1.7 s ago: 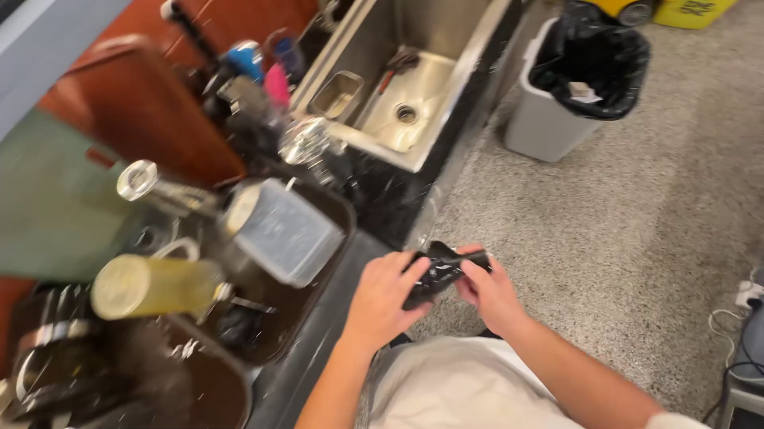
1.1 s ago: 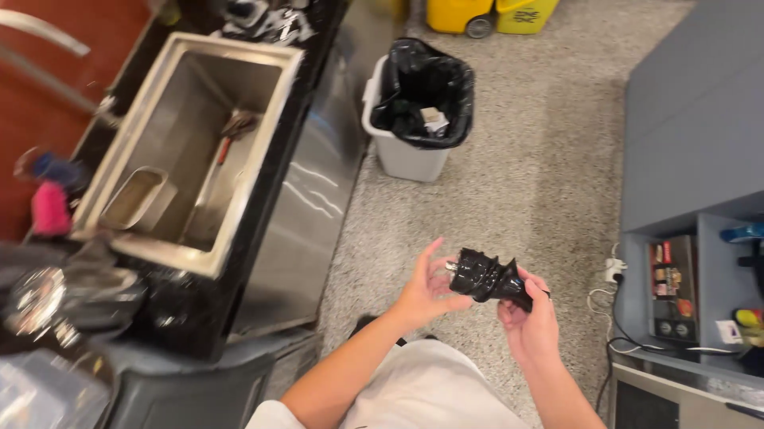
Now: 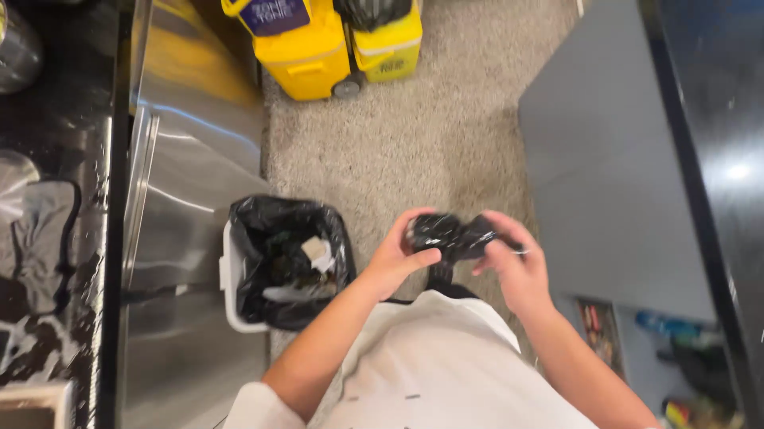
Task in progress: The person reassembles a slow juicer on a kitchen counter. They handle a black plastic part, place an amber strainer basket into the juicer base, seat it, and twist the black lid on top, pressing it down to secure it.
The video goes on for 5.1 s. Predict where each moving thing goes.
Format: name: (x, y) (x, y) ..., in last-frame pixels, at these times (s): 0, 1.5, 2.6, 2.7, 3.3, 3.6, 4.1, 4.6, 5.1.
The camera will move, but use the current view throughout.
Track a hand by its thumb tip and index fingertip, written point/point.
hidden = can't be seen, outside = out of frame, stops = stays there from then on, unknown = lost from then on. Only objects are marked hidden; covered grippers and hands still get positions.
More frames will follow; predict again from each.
black plastic juicer auger: (460, 237) outside outside outside outside outside outside outside outside
left hand: (438, 257)/(431, 212) outside outside outside outside outside outside outside outside
right hand: (503, 241)/(494, 214) outside outside outside outside outside outside outside outside

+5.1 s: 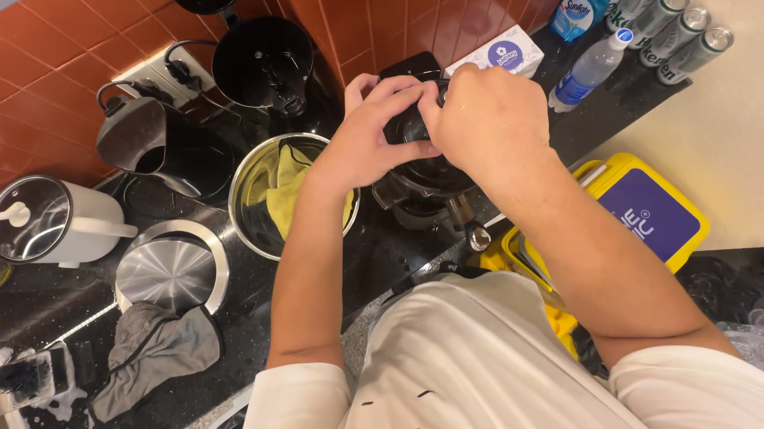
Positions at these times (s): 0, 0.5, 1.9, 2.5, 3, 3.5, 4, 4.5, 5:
black plastic juicer auger: (415, 123) (432, 136) (405, 196) stops
black ring-shaped wiper frame: (441, 147) (441, 147) (459, 141) (464, 143) (460, 136) (481, 115) (528, 163) (527, 276) hidden
left hand: (434, 159)/(428, 93) (439, 171)/(442, 108) (416, 166)/(413, 125) (418, 144)/(409, 123) (418, 126)/(392, 130) (439, 91)/(412, 102) (497, 279)/(464, 93) (532, 372)/(460, 237) (519, 243)/(438, 214)
right hand: (432, 88)/(469, 102) (449, 144)/(466, 107) (495, 145)/(503, 134) (506, 137)/(505, 131) (507, 120)/(501, 120) (531, 85)/(529, 105) (607, 94)/(584, 115) (575, 200)/(548, 141) (495, 203)/(491, 134)

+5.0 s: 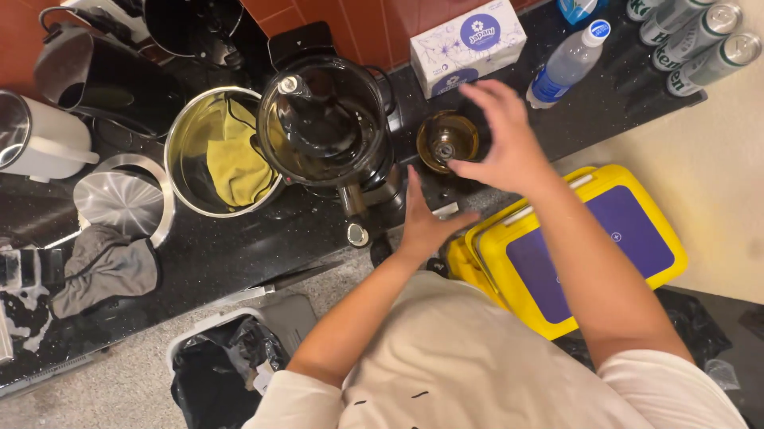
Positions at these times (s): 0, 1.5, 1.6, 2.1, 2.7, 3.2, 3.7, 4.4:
black ring-shaped wiper frame: hidden (440, 194) (441, 186) (438, 180) (443, 179) (455, 190) (478, 229) (493, 246)
amber strainer basket: (448, 141) (475, 127) (464, 145) (440, 172) (446, 172) (461, 184) (479, 227) (494, 244)
left hand: (476, 218)/(407, 167) (452, 231)/(433, 212) (452, 222)/(433, 189) (460, 213)/(428, 158) (462, 204)/(426, 154) (475, 223)/(444, 167) (470, 230)/(460, 189) (483, 259)/(466, 203)
right hand: (455, 166)/(468, 86) (467, 155)/(486, 90) (465, 169)/(481, 96) (426, 209)/(433, 146) (438, 209)/(426, 154) (465, 185)/(462, 144) (506, 221)/(503, 186) (496, 270)/(517, 203)

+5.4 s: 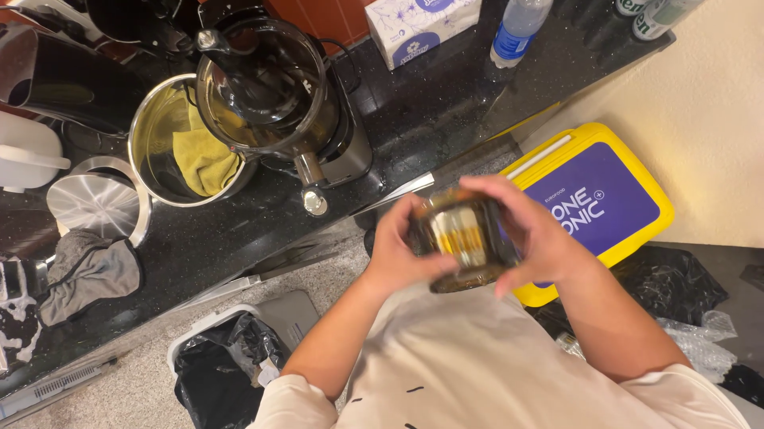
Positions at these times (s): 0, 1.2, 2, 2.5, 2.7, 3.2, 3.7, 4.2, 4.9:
black plastic juicer auger: (248, 76) (248, 76) (248, 76) (248, 76) (248, 76) (240, 59) (244, 86) (270, 100) (235, 87)
black ring-shaped wiper frame: (466, 241) (479, 198) (468, 201) (182, 65) (101, 81) (106, 140) (146, 136) (169, 140) (167, 162)
amber strainer basket: (463, 238) (467, 192) (459, 196) (175, 70) (75, 86) (91, 141) (131, 136) (156, 138) (157, 165)
left hand: (453, 264)/(434, 216) (440, 226)/(446, 214) (437, 235)/(424, 216) (164, 109)/(130, 75) (100, 128)/(46, 120) (110, 188)/(62, 177) (154, 178)/(122, 169) (170, 175)/(145, 165) (172, 194)/(151, 190)
right hand: (495, 302)/(467, 183) (529, 175)/(470, 174) (497, 249)/(486, 178) (340, 116)/(328, 34) (256, 98)/(239, 28) (246, 47)/(253, 29) (243, 67)/(269, 50) (277, 101)/(293, 84) (259, 109)/(244, 75)

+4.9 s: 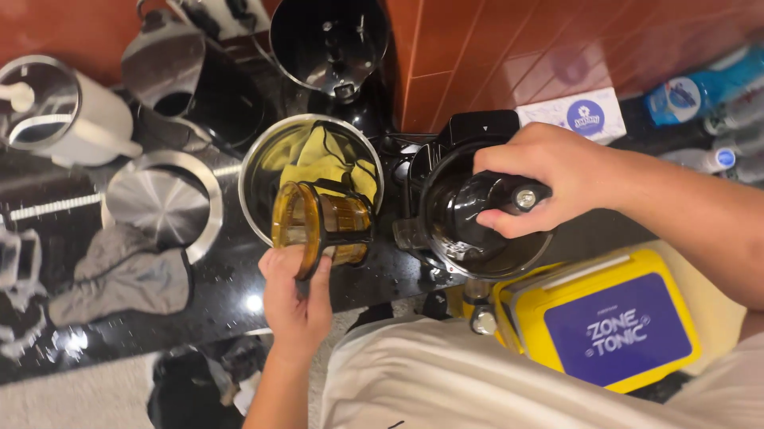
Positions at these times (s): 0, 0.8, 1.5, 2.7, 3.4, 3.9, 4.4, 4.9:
black plastic juicer auger: (492, 203) (477, 190) (518, 209) (507, 212) (519, 212) (511, 205) (574, 181) (523, 201)
black ring-shaped wiper frame: (334, 226) (372, 235) (423, 233) (412, 216) (412, 237) (401, 243) (295, 285) (297, 294)
amber strainer basket: (322, 226) (350, 238) (401, 226) (391, 212) (395, 238) (382, 243) (280, 288) (294, 294)
left hand: (325, 259)/(315, 255) (373, 257)/(360, 253) (407, 249)/(400, 239) (385, 242)/(372, 237) (386, 259)/(377, 256) (378, 260)/(367, 255) (309, 301)/(299, 299) (336, 295)/(300, 279)
right hand: (490, 221)/(486, 186) (475, 198)/(453, 167) (501, 205)/(554, 182) (489, 207)/(510, 199) (508, 217)/(531, 205) (504, 199)/(539, 191) (566, 183)/(595, 169) (495, 204)/(534, 169)

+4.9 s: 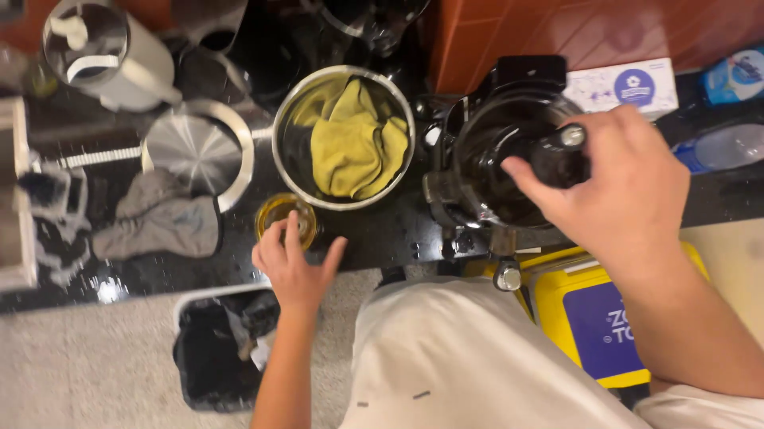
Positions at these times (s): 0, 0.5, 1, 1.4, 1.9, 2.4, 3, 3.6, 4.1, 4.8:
black plastic juicer auger: (547, 161) (529, 151) (529, 163) (542, 173) (532, 166) (540, 166) (539, 153) (542, 157) (549, 162) (550, 170)
black ring-shaped wiper frame: (290, 224) (327, 231) stops
amber strainer basket: (286, 223) (323, 232) stops
left hand: (336, 236)/(301, 214) (508, 207)/(548, 107) (514, 214)/(525, 117) (539, 215)/(507, 150) (523, 212)/(493, 145) (561, 220)/(484, 169) (544, 198)/(484, 177) (543, 208)/(502, 169) (559, 209)/(499, 183) (563, 211)/(499, 201)
right hand: (516, 163)/(569, 126) (505, 163)/(535, 134) (511, 183)/(536, 144) (529, 209)/(512, 158) (495, 184)/(544, 128) (520, 189)/(513, 146) (527, 152)/(557, 131) (535, 172)/(542, 139) (539, 180)/(536, 142) (548, 188)/(552, 176)

